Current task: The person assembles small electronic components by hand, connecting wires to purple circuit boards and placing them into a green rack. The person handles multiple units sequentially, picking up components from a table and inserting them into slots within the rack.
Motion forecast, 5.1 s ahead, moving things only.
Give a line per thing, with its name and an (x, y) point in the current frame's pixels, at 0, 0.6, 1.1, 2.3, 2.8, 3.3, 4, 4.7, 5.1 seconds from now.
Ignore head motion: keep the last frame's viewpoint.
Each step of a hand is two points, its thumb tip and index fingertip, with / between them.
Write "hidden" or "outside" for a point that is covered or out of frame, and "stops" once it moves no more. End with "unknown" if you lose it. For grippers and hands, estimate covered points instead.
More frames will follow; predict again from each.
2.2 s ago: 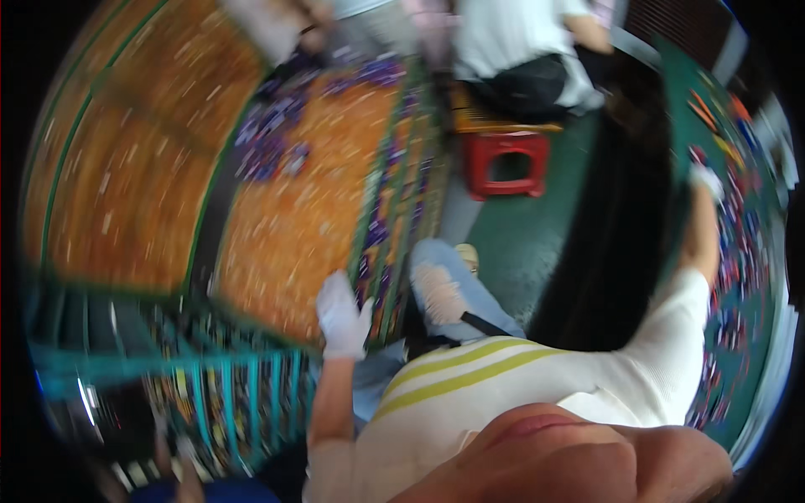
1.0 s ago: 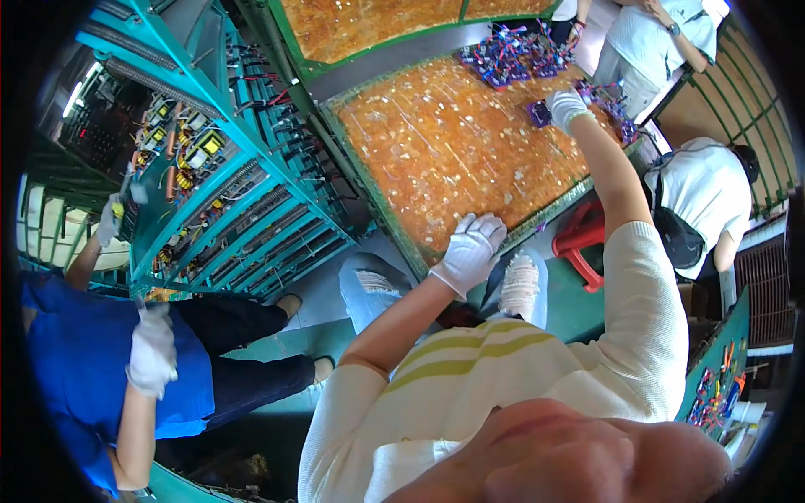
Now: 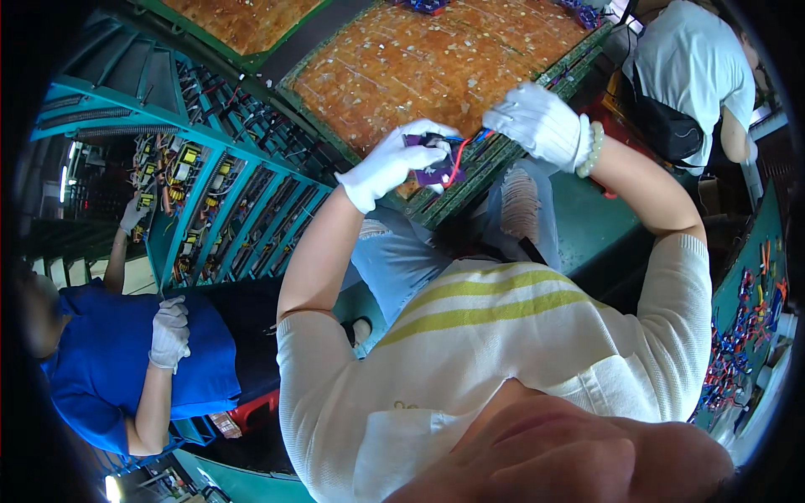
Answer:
purple circuit board with wires: (434, 160) (408, 128) (418, 137) (433, 131) (497, 177) (519, 180) (474, 168) (512, 71) (498, 100)
left hand: (444, 167)/(450, 153) (398, 120)/(386, 102) (422, 144)/(423, 127) (384, 125)/(404, 119) (481, 151)/(483, 141) (519, 187)/(518, 169) (462, 138)/(475, 142) (482, 89)/(473, 82) (466, 85)/(464, 99)
right hand: (506, 136)/(490, 120) (485, 77)/(485, 65) (482, 147)/(464, 132) (528, 90)/(510, 103) (499, 105)/(464, 96) (508, 90)/(492, 94) (468, 81)/(477, 72) (495, 97)/(504, 74) (503, 107)/(500, 82)

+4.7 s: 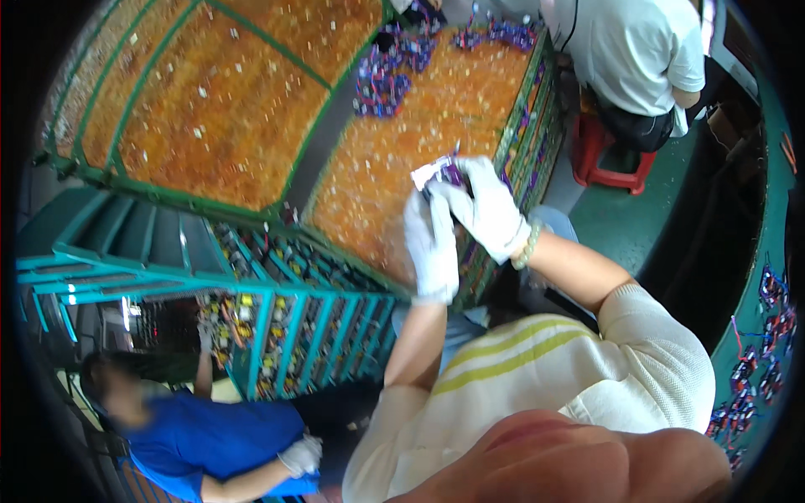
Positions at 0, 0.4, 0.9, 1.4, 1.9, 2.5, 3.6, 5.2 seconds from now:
purple circuit board with wires: (443, 176) (442, 210) (442, 217) (426, 213) (435, 204) (448, 202) (549, 197) hidden
left hand: (432, 199)/(431, 188) (418, 202)/(426, 211) (404, 217)/(415, 215) (390, 217)/(397, 214) (456, 220)/(430, 191) (444, 233)/(422, 197) (480, 216)/(495, 206) (479, 236)/(462, 211)
right hand: (450, 196)/(450, 170) (457, 204)/(444, 184) (457, 195)/(450, 185) (453, 203)/(454, 178) (472, 208)/(462, 196) (491, 187)/(475, 179) (618, 184)/(607, 175) (768, 175)/(778, 166)

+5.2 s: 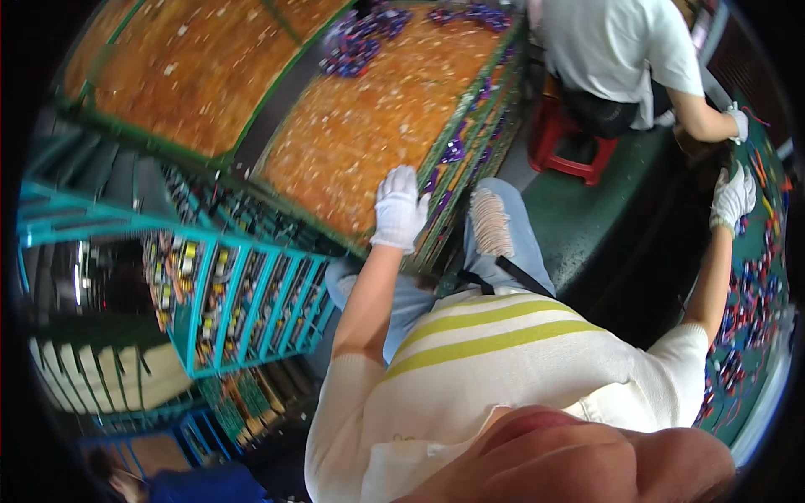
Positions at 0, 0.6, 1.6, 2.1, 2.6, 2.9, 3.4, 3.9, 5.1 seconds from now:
large purple circuit board with wires: hidden hidden hidden (376, 141) (387, 164) (388, 166) (350, 199) (330, 200) (400, 231)
purple circuit board with wires: hidden hidden hidden (357, 133) (380, 131) (384, 123) stops
purple circuit board with wires: hidden hidden hidden (327, 135) (333, 159) stops
circuit board with black and red components: hidden hidden hidden (344, 154) (328, 187) (345, 193) hidden hidden (337, 200)
left hand: (425, 196)/(410, 170) (429, 194)/(410, 170) (431, 219)/(421, 189) (418, 209)/(393, 175) (348, 196)/(329, 184) (348, 217)/(340, 200) (363, 204)/(339, 187) (339, 205)/(336, 187) (409, 234)/(406, 223)
right hand: (727, 168)/(739, 161) (556, 124)/(564, 97) (336, 51)/(344, 41) (318, 122)/(319, 118) (379, 135)/(385, 121) (385, 136)/(385, 121) (387, 166)/(379, 160) (409, 102)/(391, 117) (370, 135)/(362, 98)

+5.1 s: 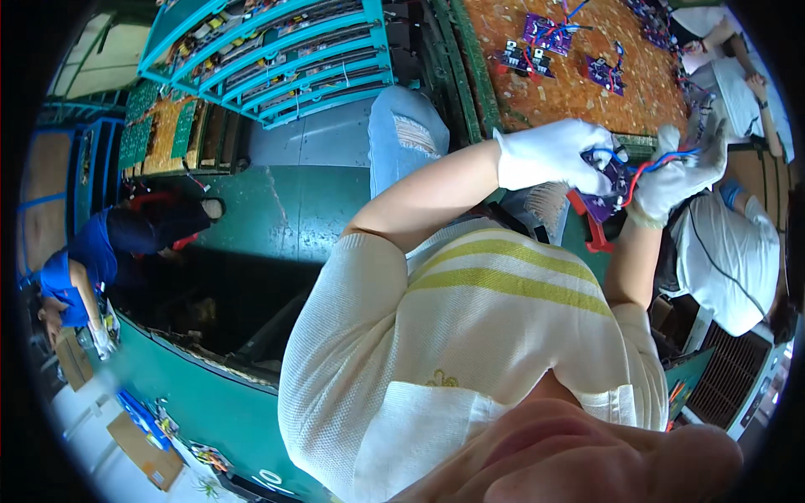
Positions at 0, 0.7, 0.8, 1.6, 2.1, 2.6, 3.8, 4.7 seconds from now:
large purple circuit board with wires: (606, 182) (583, 105) (587, 104) (588, 162) (597, 173) (576, 169) (595, 110) (609, 105)
left hand: (595, 185)/(599, 174) (604, 101)/(595, 70) (600, 115)/(589, 78) (613, 111)/(602, 133) (598, 154)/(583, 130) (585, 165)/(592, 141) (609, 69)/(616, 98) (599, 62)/(596, 75)
right hand: (678, 129)/(703, 118) (686, 136)/(708, 136) (652, 133)/(668, 117) (656, 115)/(636, 87) (691, 144)/(662, 85) (667, 137)/(632, 84) (644, 97)/(642, 102) (640, 120)/(648, 109)

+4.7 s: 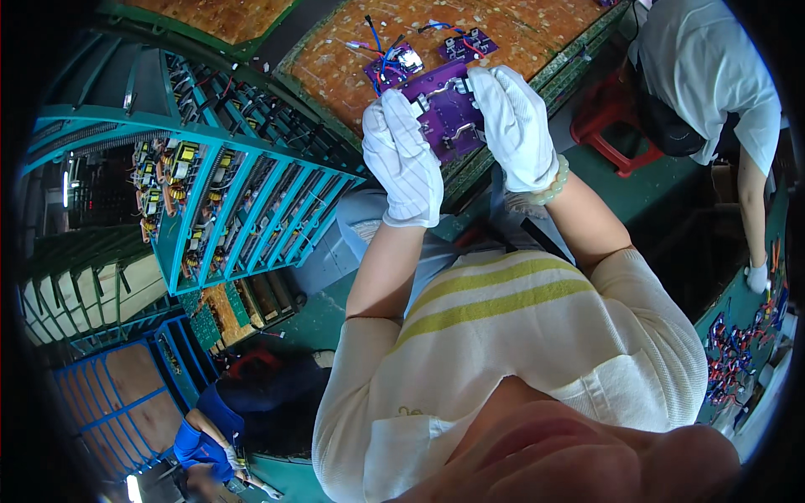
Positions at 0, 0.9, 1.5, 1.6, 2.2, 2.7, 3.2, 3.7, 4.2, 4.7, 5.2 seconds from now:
large purple circuit board with wires: (444, 113) (418, 101) (442, 87) (444, 90) (447, 96) (358, 87) (417, 133) (496, 123) (734, 217) hidden hidden
left hand: (392, 100)/(406, 107) (377, 98)/(380, 94) (419, 116)/(420, 94) (415, 120)/(421, 94) (408, 108)/(425, 95) (343, 93)/(368, 125) (402, 131)/(415, 155) (468, 126)/(488, 136) (482, 144)/(483, 140) (484, 143)/(487, 134) (428, 123)/(401, 94)
right hand: (478, 95)/(473, 79) (458, 118)/(462, 99) (498, 94)/(479, 95) (506, 95)/(484, 92) (503, 119)/(494, 55) (539, 109)/(565, 85) (513, 52)/(556, 11) (550, 91)/(591, 38) (763, 203)/(766, 203) (764, 258)/(770, 280) (508, 57)/(503, 27)

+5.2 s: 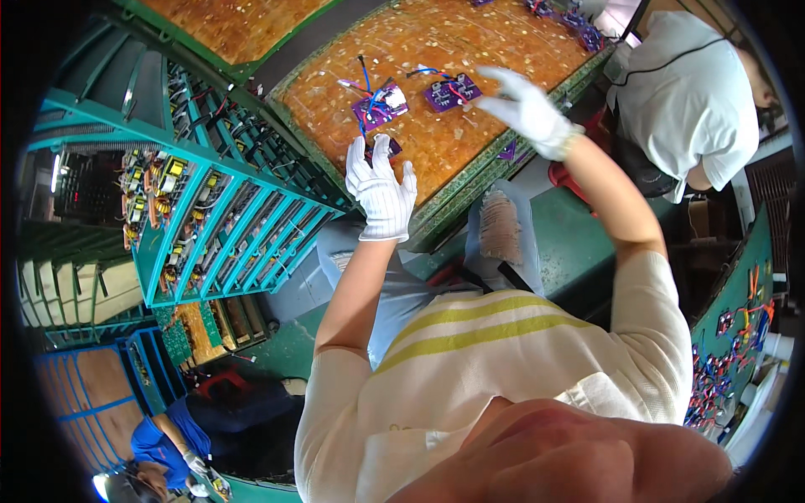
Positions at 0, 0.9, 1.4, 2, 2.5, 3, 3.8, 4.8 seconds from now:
purple circuit board with wires: (452, 92) (414, 137) (408, 162) (460, 215) (400, 167) (409, 183) (426, 181) (422, 226)
left hand: (407, 166)/(382, 137) (436, 153)/(426, 126) (409, 188)/(419, 189) (442, 227)/(456, 182) (410, 168)/(407, 153) (426, 191)/(405, 165) (417, 160)/(415, 154) (415, 184)/(423, 194)
right hand: (488, 105)/(486, 75) (513, 85)/(459, 88) (467, 226)/(439, 239) (460, 136)/(451, 124) (461, 171)/(438, 151) (488, 168)/(476, 153) (439, 160)/(444, 143) (416, 151)/(399, 153)

